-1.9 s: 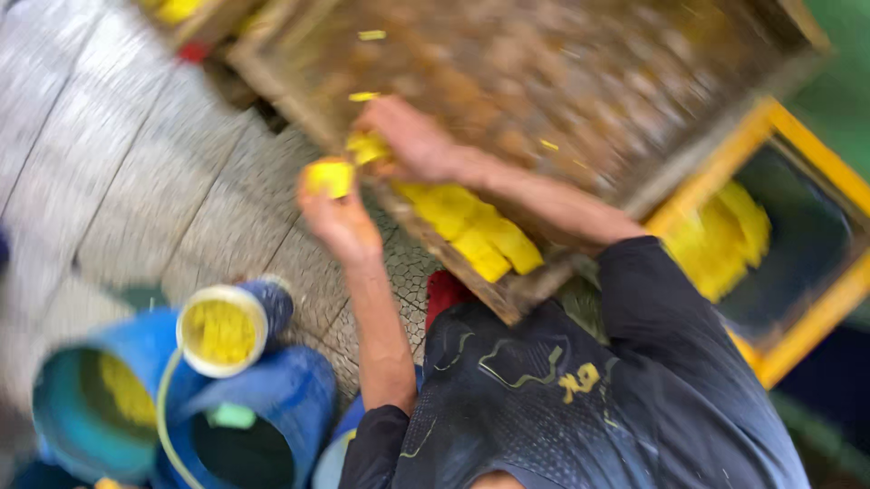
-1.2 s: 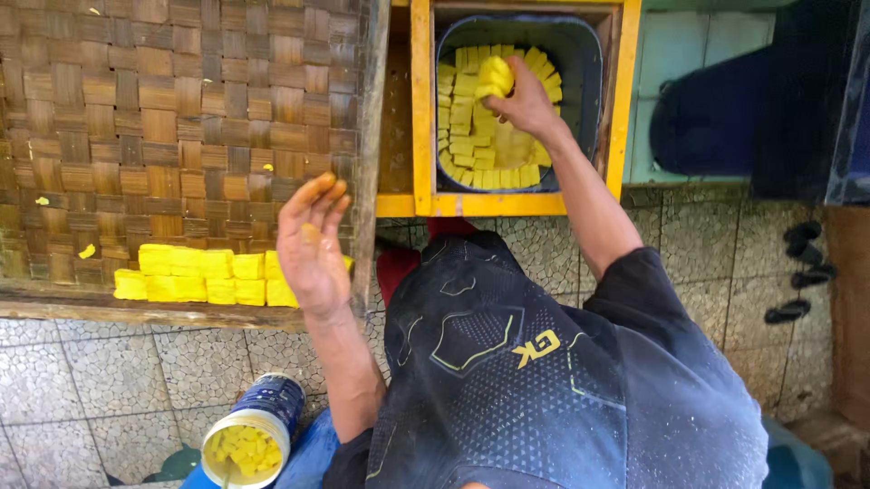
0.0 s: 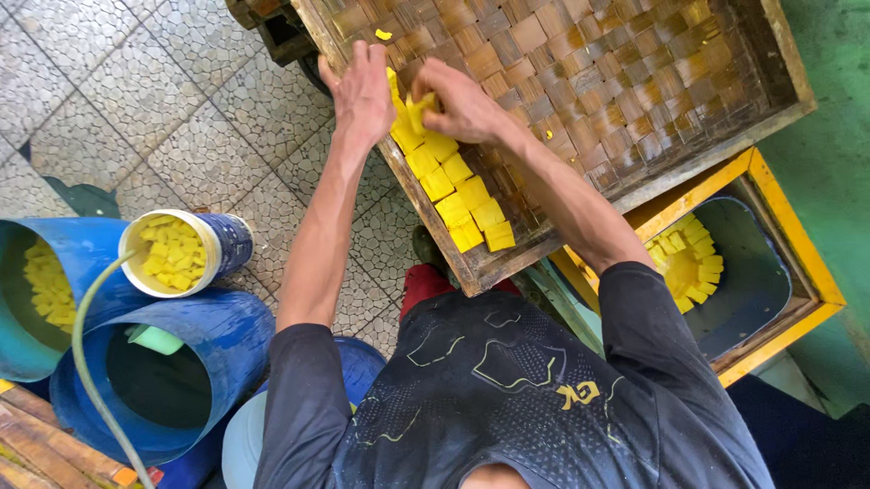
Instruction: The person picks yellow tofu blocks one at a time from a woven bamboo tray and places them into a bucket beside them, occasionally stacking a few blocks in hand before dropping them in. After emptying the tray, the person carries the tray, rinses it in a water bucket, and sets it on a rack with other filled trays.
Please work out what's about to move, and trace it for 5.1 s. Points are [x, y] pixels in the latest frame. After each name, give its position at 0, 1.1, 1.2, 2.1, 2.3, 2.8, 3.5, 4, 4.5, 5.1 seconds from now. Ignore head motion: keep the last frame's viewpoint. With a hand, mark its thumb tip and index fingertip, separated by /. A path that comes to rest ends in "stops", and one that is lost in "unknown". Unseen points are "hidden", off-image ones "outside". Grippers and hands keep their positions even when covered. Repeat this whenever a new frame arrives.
handful of yellow tofu blocks: [408, 115] [343, 187] [344, 184] [716, 269] [685, 295] hidden hidden hidden hidden hidden
handful of yellow tofu blocks: hidden hidden hidden [423, 184] [423, 184] [423, 184] [374, 164] [505, 230] [631, 264] hidden
left hand: [378, 100]/[376, 57] [325, 171]/[328, 155] [324, 169]/[329, 153] [623, 155]/[647, 139] [612, 145]/[631, 129] [401, 143]/[395, 120] [369, 169]/[357, 143] [482, 197]/[504, 177] [523, 248]/[532, 225] [441, 194]/[463, 171]
right hand: [428, 116]/[421, 95] [412, 130]/[406, 111] [415, 134]/[405, 114] [647, 221]/[672, 196] [650, 274]/[681, 259] [654, 218]/[663, 210] [433, 189]/[417, 164] [482, 248]/[514, 197] [616, 270]/[651, 245] [490, 227]/[507, 212]

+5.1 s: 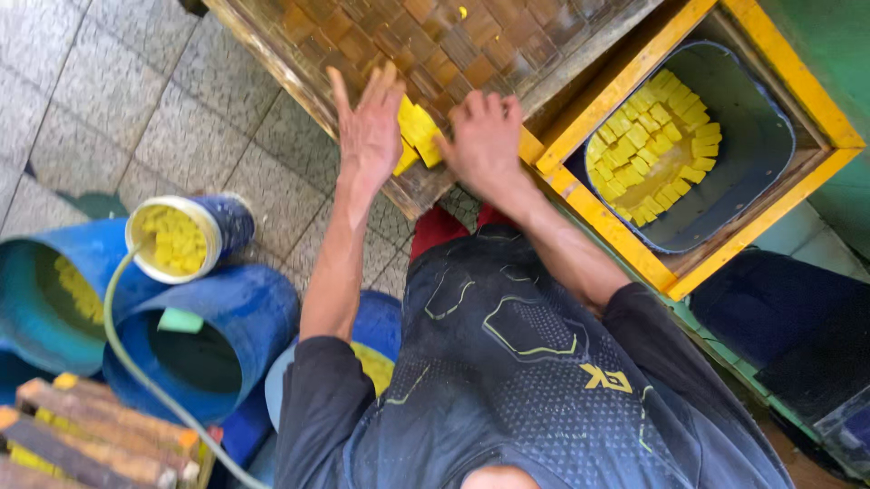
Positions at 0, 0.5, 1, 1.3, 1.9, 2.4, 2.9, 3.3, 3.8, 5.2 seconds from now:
empty woven bamboo tray: [435, 54] [435, 54] [435, 54] [435, 54] [435, 54] [435, 54] [435, 54] outside [159, 52] [293, 360]
green plastic water scoop: [179, 322] [179, 322] [179, 322] [179, 322] [179, 322] [179, 322] [179, 322] [179, 322] hidden [191, 303]
handful of yellow tofu blocks: [416, 136] [368, 131] [314, 168] [294, 163] [499, 186] [614, 204] hidden hidden hidden hidden
left hand: [381, 117]/[399, 83] [357, 127]/[342, 107] [306, 152]/[325, 133] [259, 151]/[303, 126] [434, 136]/[485, 100] [415, 157]/[419, 120] [327, 112]/[319, 115] [345, 139]/[315, 115] [314, 218]/[301, 221] [322, 387]/[336, 370]
right hand: [439, 143]/[455, 121] [416, 139]/[431, 107] [408, 136]/[396, 115] [429, 170]/[407, 142] [466, 180]/[505, 117] [598, 210]/[653, 174] [671, 157]/[679, 133] outside outside [171, 346]/[171, 356]

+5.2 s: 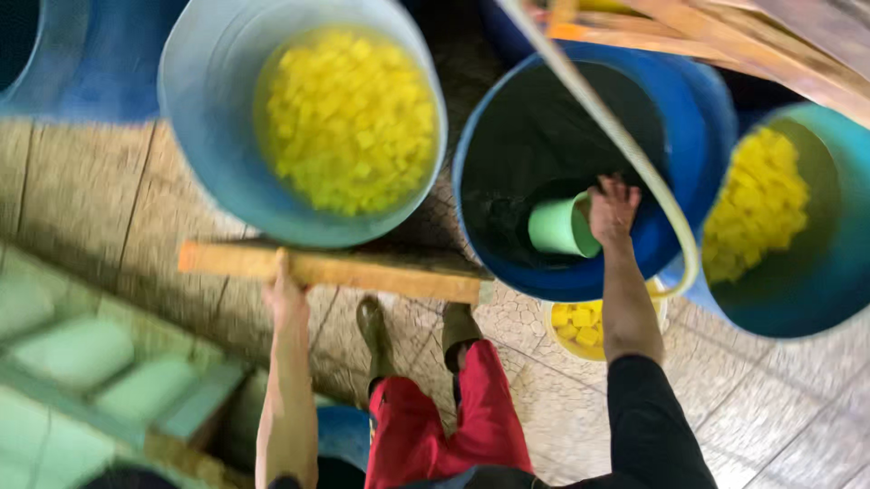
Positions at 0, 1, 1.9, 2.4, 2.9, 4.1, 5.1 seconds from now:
empty woven bamboo tray: [333, 269] [322, 274] [323, 270] [297, 307] [110, 257] outside outside
green plastic water scoop: [564, 225] [549, 304] [495, 168] stops
left hand: [276, 231]/[279, 238] [276, 334]/[306, 311] [204, 428]/[207, 435] outside outside outside outside
right hand: [583, 188]/[586, 167] [507, 358]/[497, 356] [409, 285]/[436, 250] [305, 313]/[291, 270] [148, 303]/[133, 263] outside outside

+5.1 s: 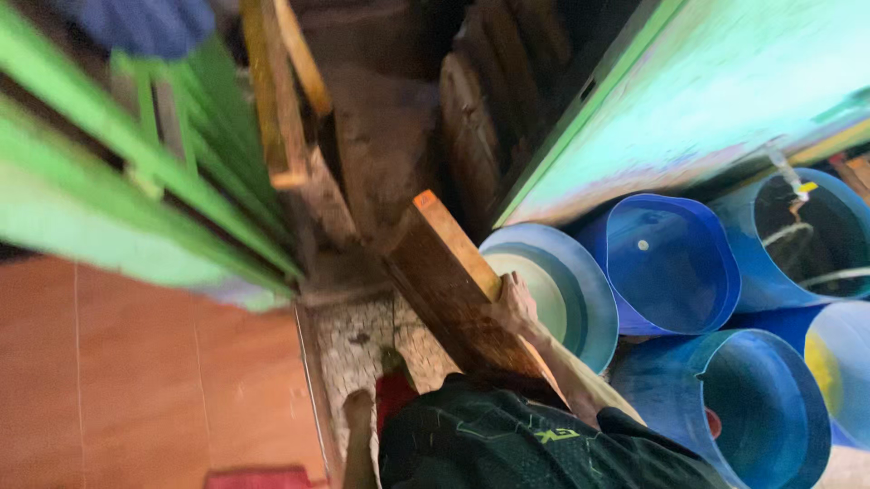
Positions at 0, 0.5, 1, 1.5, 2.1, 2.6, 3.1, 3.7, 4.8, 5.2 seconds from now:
empty woven bamboo tray: [462, 299] [449, 185] [448, 136] [476, 129] [497, 156] hidden hidden hidden hidden hidden
left hand: [371, 372]/[374, 377] [411, 231]/[416, 229] [434, 183]/[437, 183] [436, 236]/[439, 237] [512, 361]/[509, 366] outside/[538, 487] outside outside outside outside
right hand: [481, 306]/[502, 282] [463, 202]/[496, 176] [443, 143]/[471, 122] [458, 170]/[482, 135] outside outside outside outside outside outside

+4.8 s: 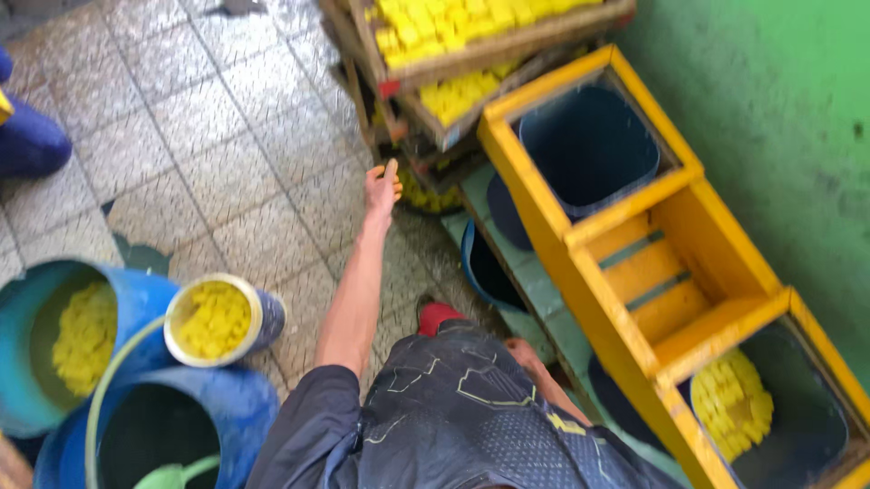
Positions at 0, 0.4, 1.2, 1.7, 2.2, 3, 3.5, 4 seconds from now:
wooden tray full of tofu: [483, 24] outside outside outside [496, 126] [577, 281] [592, 258] [592, 258]
left hand: [397, 142]/[389, 153] [399, 66]/[390, 72] outside outside [338, 91]/[332, 90] [520, 334]/[528, 323] [365, 477]/[370, 470] [379, 477]/[384, 470]
right hand: [486, 341]/[487, 338] [504, 177]/[511, 167] [465, 117]/[503, 125] [473, 141]/[513, 143] [574, 288]/[605, 272] [683, 370]/[690, 349] [532, 467]/[527, 466] [505, 462]/[512, 459]

